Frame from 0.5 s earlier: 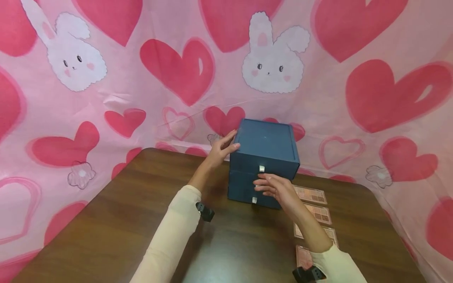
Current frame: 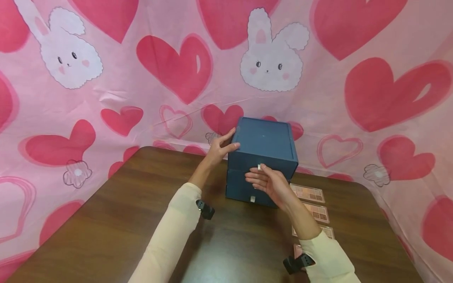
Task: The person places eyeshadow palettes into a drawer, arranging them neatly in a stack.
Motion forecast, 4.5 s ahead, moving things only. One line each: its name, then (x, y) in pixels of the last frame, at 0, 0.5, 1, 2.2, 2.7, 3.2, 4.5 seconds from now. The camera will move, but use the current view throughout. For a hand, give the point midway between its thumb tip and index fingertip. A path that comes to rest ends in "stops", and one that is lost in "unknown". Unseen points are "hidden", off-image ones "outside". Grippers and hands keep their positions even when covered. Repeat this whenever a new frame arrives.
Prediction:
blue drawer with white pull tab: (262, 165) (262, 165) (262, 166) (262, 172) (262, 174) (262, 174) (261, 185)
right hand: (255, 168) (254, 170) (254, 171) (252, 181) (251, 186) (252, 188) (249, 204)

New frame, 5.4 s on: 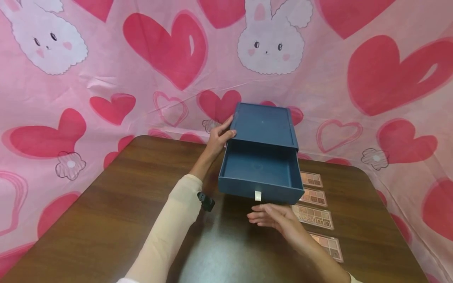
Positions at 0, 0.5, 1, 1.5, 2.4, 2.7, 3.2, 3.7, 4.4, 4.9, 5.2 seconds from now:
pink-toned eyeshadow palette: (306, 179) (306, 179) (306, 179) (305, 179) (307, 179) (306, 179) (306, 174) (312, 174) (319, 172) (329, 169) (329, 168)
right hand: (258, 210) (301, 198) (321, 176) (317, 181) (315, 182) (315, 182) (317, 178) (325, 178) (335, 179) (349, 178) (350, 177)

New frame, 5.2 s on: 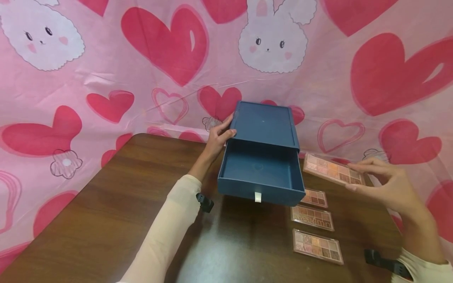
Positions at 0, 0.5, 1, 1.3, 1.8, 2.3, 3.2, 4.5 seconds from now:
pink-toned eyeshadow palette: (333, 171) (314, 171) (293, 168) (278, 167) (253, 167) (247, 172) stops
right hand: (352, 179) (331, 177) (308, 174) (292, 172) (265, 171) (258, 175) (264, 173) (324, 186)

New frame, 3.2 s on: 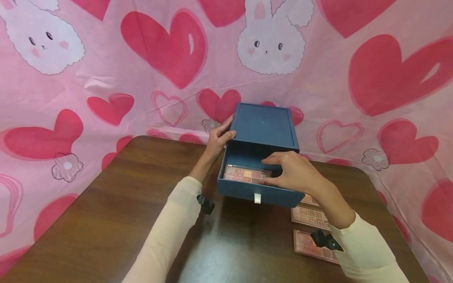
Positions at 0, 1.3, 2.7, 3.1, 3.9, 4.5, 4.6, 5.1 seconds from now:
peach-toned eyeshadow palette: (309, 199) (309, 199) (310, 198) (311, 198) (311, 198) (314, 192) (315, 190) (320, 188)
right hand: (263, 174) (323, 186) (319, 200) (318, 202) (319, 201) (325, 196) (327, 194) (333, 192)

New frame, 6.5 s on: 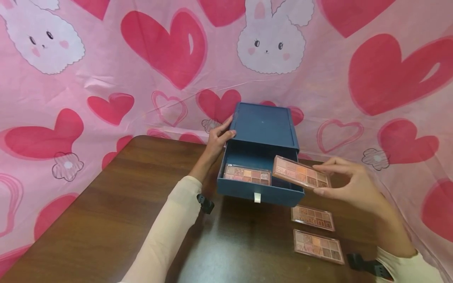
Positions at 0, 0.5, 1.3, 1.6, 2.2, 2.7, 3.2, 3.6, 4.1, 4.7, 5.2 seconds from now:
peach-toned eyeshadow palette: (302, 175) (285, 169) (255, 167) (252, 170) (250, 172) stops
right hand: (316, 182) (298, 175) (268, 172) (262, 174) (263, 176) (271, 170) (290, 175) (306, 184) (320, 209) (321, 223) (324, 224)

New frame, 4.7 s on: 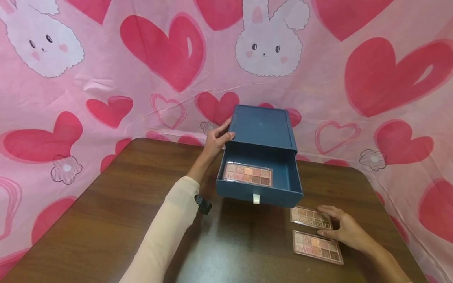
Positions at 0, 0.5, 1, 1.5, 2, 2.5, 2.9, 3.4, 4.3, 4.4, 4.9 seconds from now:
beige eyeshadow palette with lettering: (311, 219) (312, 219) (311, 218) (311, 219) (312, 219) (314, 215) (318, 211) (325, 206) (332, 187) (332, 184) (315, 175)
right hand: (319, 223) (323, 225) (323, 225) (323, 225) (325, 225) (330, 221) (334, 217) (341, 212) (353, 195) (353, 193) (335, 181)

